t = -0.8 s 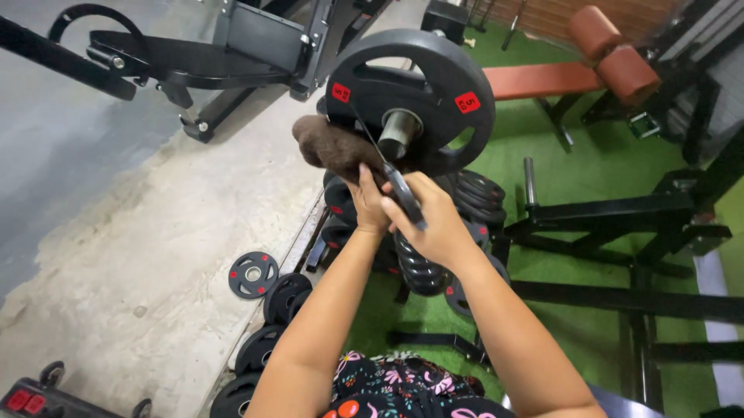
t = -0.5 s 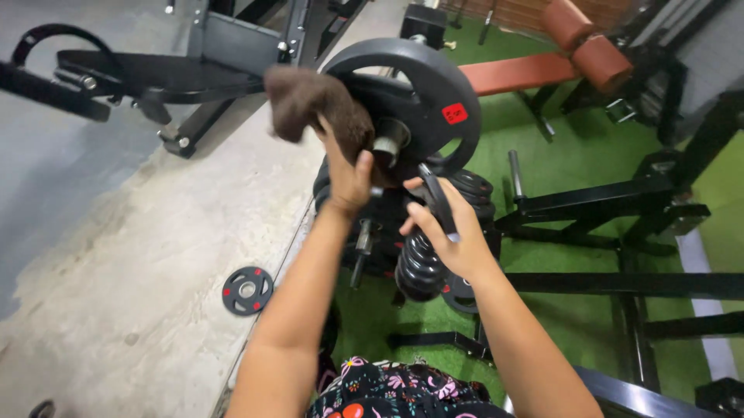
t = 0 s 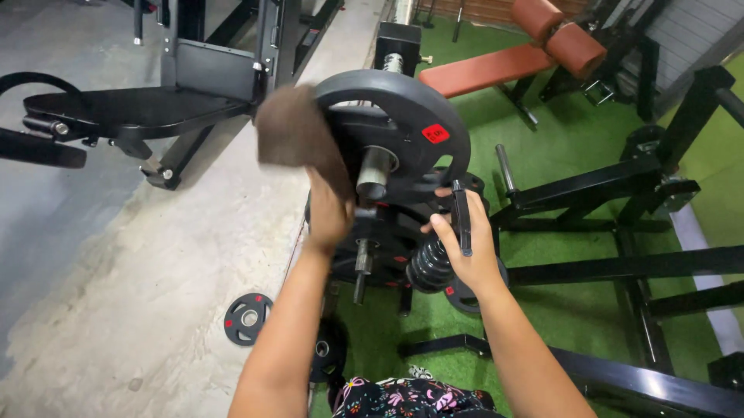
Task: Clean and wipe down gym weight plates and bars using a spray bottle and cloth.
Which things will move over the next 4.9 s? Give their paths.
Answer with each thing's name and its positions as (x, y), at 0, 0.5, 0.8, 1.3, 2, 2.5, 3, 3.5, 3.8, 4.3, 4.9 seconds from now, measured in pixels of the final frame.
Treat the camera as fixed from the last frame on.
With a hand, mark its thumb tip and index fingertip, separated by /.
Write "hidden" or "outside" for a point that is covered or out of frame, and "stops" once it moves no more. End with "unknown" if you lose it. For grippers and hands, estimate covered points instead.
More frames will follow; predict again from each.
brown cloth: (300, 137) (361, 106) (472, 86) (441, 162) (494, 236) (510, 200) (458, 137) (441, 143) (443, 141) (430, 131) (434, 160)
black ribbed spray bottle: (442, 246) (443, 244) (445, 239) (528, 192) (526, 162) (574, 94) outside outside outside outside outside
black 5 kg weight plate with red labels: (386, 139) (376, 154) (357, 151) (374, 141) (375, 122) (375, 122) (360, 122) (359, 126) (357, 124) (359, 120) (395, 130)
left hand: (351, 192)/(341, 163) (373, 182)/(379, 143) (444, 165)/(459, 120) (471, 191)/(484, 159) (528, 214)/(500, 161) (553, 172)/(535, 81) (418, 101)/(422, 80) (411, 115)/(423, 84) (410, 114)/(418, 81) (420, 108)/(418, 55) (392, 75)/(358, 68)
right hand: (436, 218)/(440, 196) (447, 210)/(451, 187) (456, 201)/(462, 175) (555, 146)/(543, 126) (544, 158)/(518, 113) (520, 192)/(530, 120) (452, 45)/outside (381, 5)/outside (377, 4)/outside (439, 107)/(446, 41) (452, 152)/(487, 117)

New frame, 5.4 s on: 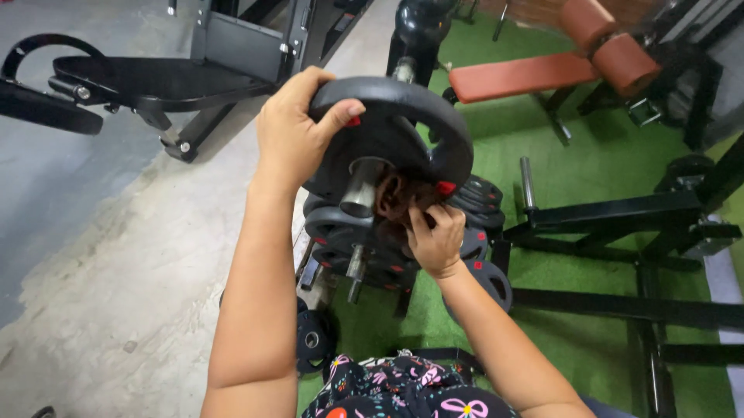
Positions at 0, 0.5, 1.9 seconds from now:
brown cloth: (405, 203) (406, 195) (413, 224)
left hand: (364, 106)/(333, 90) (366, 103)/(335, 86) (385, 113)/(353, 83)
right hand: (412, 221)/(413, 199) (424, 217)/(422, 190) (435, 233)/(437, 205)

